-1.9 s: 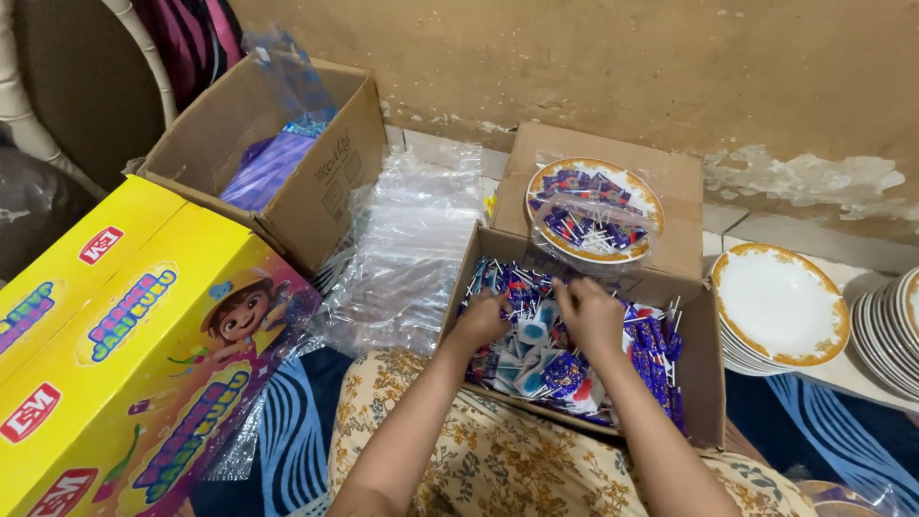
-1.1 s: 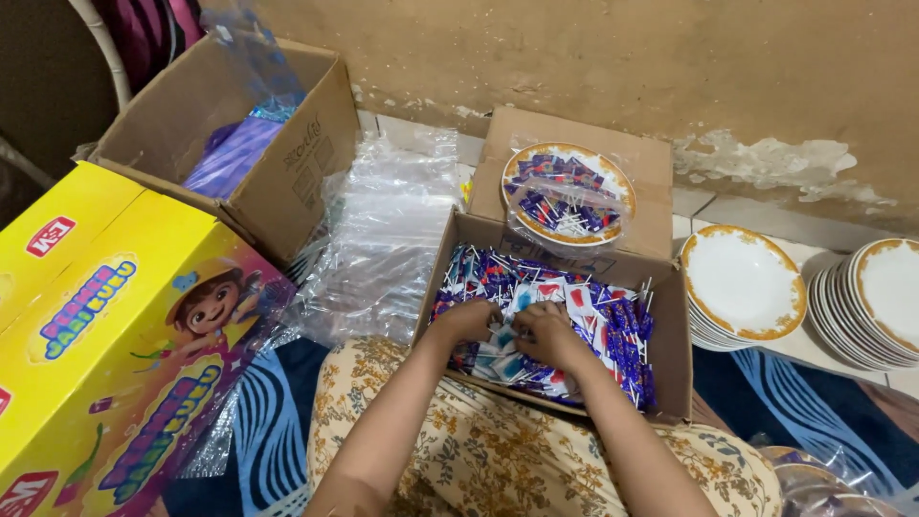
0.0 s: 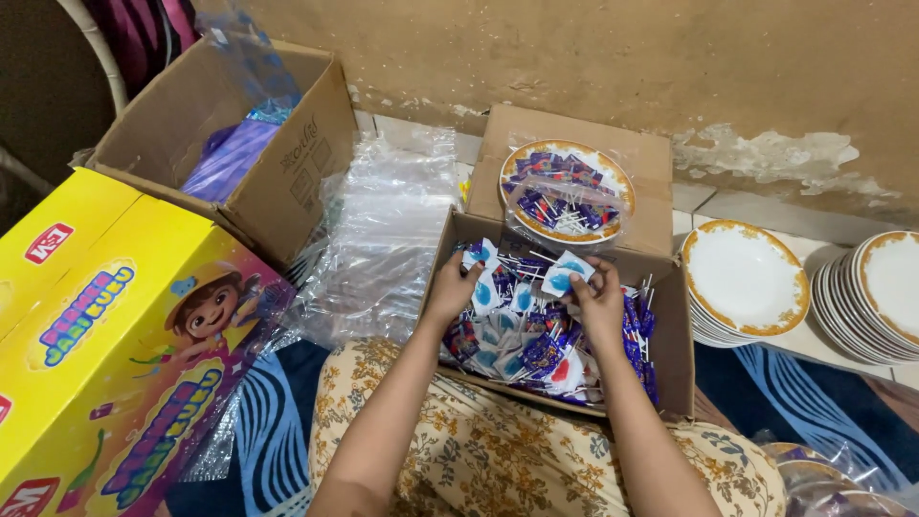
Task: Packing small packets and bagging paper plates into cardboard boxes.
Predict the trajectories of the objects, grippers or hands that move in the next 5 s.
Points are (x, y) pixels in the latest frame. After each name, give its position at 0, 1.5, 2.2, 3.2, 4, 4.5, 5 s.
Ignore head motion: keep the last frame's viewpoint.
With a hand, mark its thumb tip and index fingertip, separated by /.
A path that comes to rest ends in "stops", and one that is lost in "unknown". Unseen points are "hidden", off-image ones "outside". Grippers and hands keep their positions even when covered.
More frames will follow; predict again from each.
blue lollipop packet: (567, 274) (531, 284) hidden hidden hidden hidden hidden
left hand: (478, 265)/(469, 262) (522, 291)/(517, 279) (490, 294)/(488, 290) (498, 307)/(483, 293) (479, 280)/(484, 276) (481, 281)/(489, 272) (485, 277)/(495, 275)
right hand: (576, 277)/(589, 262) (527, 297)/(536, 283) (577, 236)/(593, 215) (543, 297)/(542, 284) (528, 328)/(513, 303) (527, 325)/(506, 304) (534, 296)/(532, 290)

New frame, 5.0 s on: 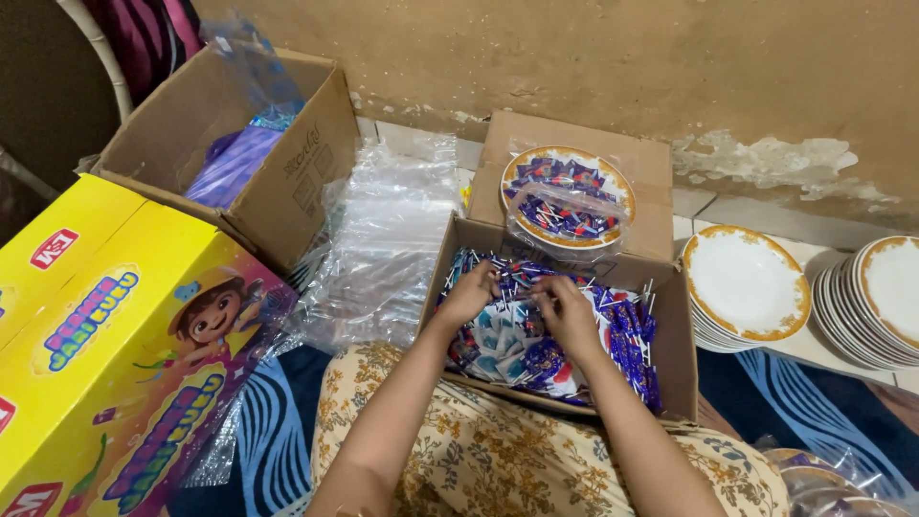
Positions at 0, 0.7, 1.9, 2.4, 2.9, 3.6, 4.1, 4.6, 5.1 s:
purple lollipop packet: (517, 283) (528, 285) (534, 283) (579, 228) hidden hidden hidden hidden hidden
left hand: (486, 280)/(496, 278) (510, 287)/(517, 288) (518, 297)/(523, 291) (511, 285)/(504, 288) (505, 293)/(503, 290) (501, 309)/(492, 301) (495, 334)/(499, 320) (486, 276)/(486, 274) (485, 275)/(487, 267)
right hand: (536, 299)/(533, 293) (556, 289)/(555, 278) (540, 291)/(548, 273) (577, 233)/(588, 222) (533, 241)/(551, 217) (564, 269)/(567, 253) (519, 339)/(507, 316) (558, 289)/(560, 283) (557, 232)/(550, 222)

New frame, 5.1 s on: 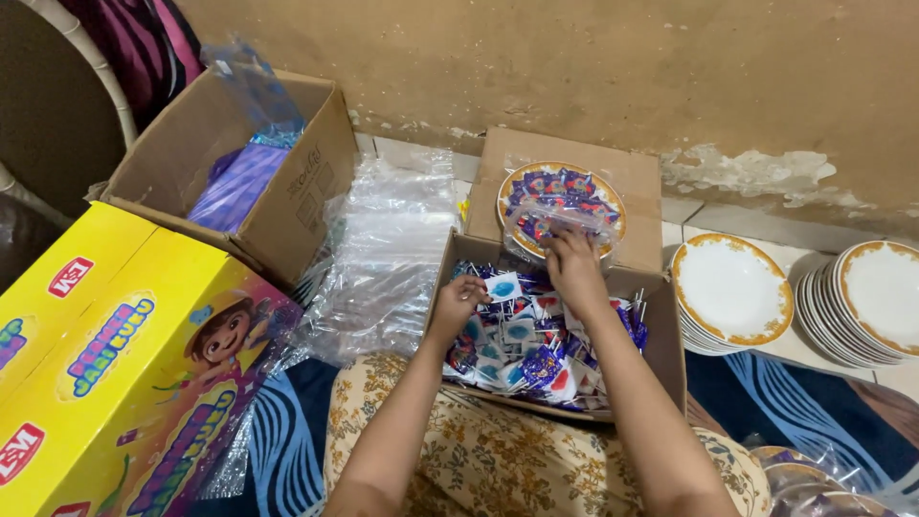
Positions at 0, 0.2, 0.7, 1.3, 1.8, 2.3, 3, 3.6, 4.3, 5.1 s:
left hand: (482, 292)/(485, 285) (487, 291)/(487, 283) (479, 292)/(484, 283) (478, 304)/(484, 295) (466, 275)/(476, 276) (477, 288)/(483, 283) (521, 236)/(518, 217) (495, 239)/(504, 230) (512, 252)/(508, 255) (511, 268)/(513, 253)
right hand: (549, 254)/(543, 244) (537, 264)/(532, 255) (568, 268)/(567, 262) (557, 282)/(556, 268) (545, 299)/(547, 287) (566, 265)/(560, 250) (550, 257)/(555, 239) (621, 246)/(613, 239) (609, 275)/(614, 269) (633, 276)/(630, 258)

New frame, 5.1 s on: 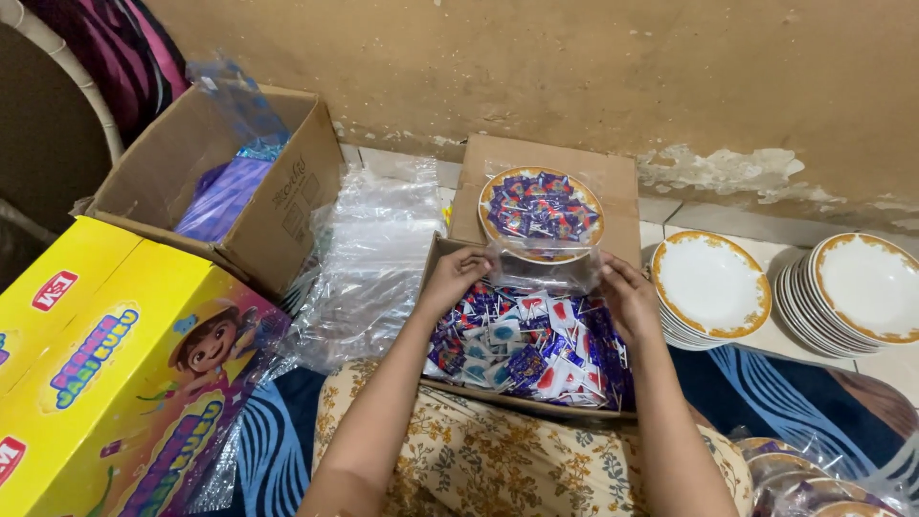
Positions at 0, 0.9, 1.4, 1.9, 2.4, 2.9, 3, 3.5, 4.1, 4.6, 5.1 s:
clear plastic bag: (543, 236) (545, 244) (542, 257) (539, 271) (542, 290) (541, 294) (539, 293) (536, 288) (534, 268) stops
left hand: (488, 268)/(490, 254) (494, 292)/(488, 283) (480, 302)/(470, 305) (464, 324)/(455, 332) (462, 346)/(461, 347) (452, 356)/(455, 352) (453, 358)/(453, 355) (461, 360)/(449, 356) (473, 327)/(473, 313) (497, 258)/(478, 249) (497, 250)/(493, 248)
right hand: (604, 272)/(601, 254) (616, 303)/(620, 292) (600, 325)/(604, 318) (615, 343)/(619, 350) (627, 367)/(624, 371) (617, 381)/(617, 377) (614, 384)/(614, 380) (601, 385)/(593, 381) (573, 350)/(578, 345) (585, 281)/(588, 286) (570, 290)/(585, 263)

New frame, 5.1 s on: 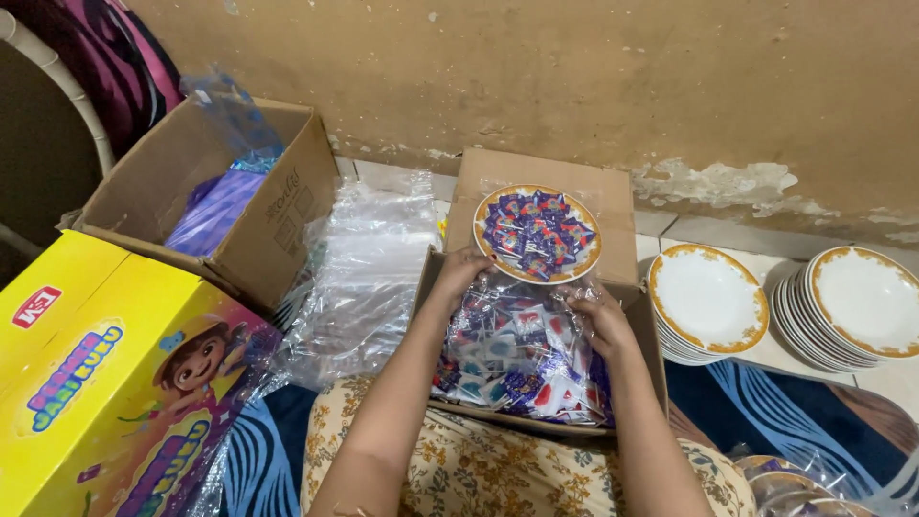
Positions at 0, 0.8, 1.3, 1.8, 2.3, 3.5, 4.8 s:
gold-rimmed plate of lollipops: (537, 234) (537, 265) (573, 315) (683, 373) (845, 488) outside outside
clear plastic bag: (531, 273) (534, 287) (562, 329) (667, 371) (836, 484) outside outside
left hand: (493, 260)/(489, 258) (494, 278)/(494, 270) (509, 335)/(513, 297) (599, 452)/(598, 346) (731, 446)/(732, 428) outside outside/(902, 501)
right hand: (567, 301)/(581, 273) (574, 355)/(571, 342) (640, 343)/(623, 330) (772, 403)/(740, 391) outside outside outside

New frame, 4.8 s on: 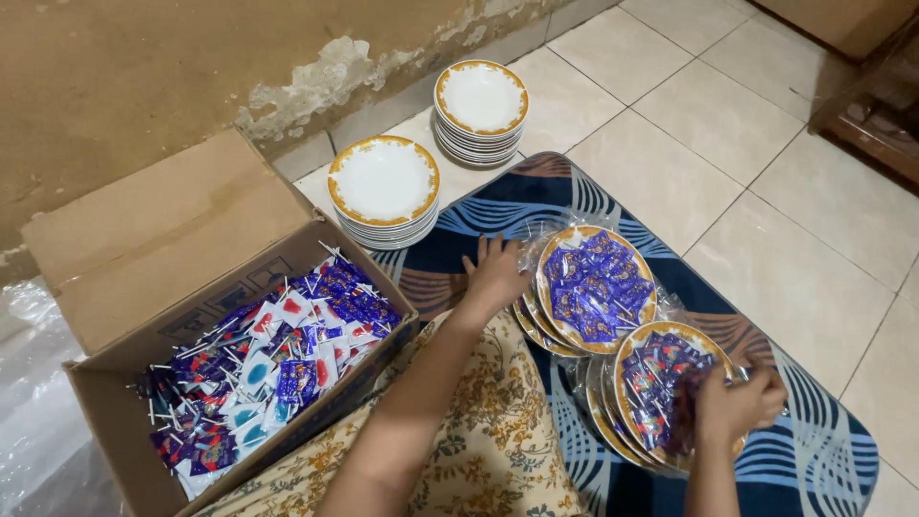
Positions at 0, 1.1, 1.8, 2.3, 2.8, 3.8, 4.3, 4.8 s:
empty white gold-rimmed plate: (383, 181) (379, 181) (372, 152) (187, 240) (130, 284) (54, 319) stops
clear plastic bag: hidden hidden hidden hidden outside outside (151, 367) (83, 302)
left hand: (530, 276)/(516, 245) (361, 196)/(333, 201) (338, 189)/(303, 169) (150, 293)/(102, 286) (31, 392)/(11, 378) outside (64, 420)/(87, 403) (44, 383)/(48, 355)
right hand: (720, 365)/(747, 361) (416, 199)/(443, 195) (420, 173)/(428, 168) (264, 242)/(276, 239) (230, 288)/(236, 315) (208, 328)/(210, 340) (205, 312)/(211, 305) (196, 291)/(213, 281)

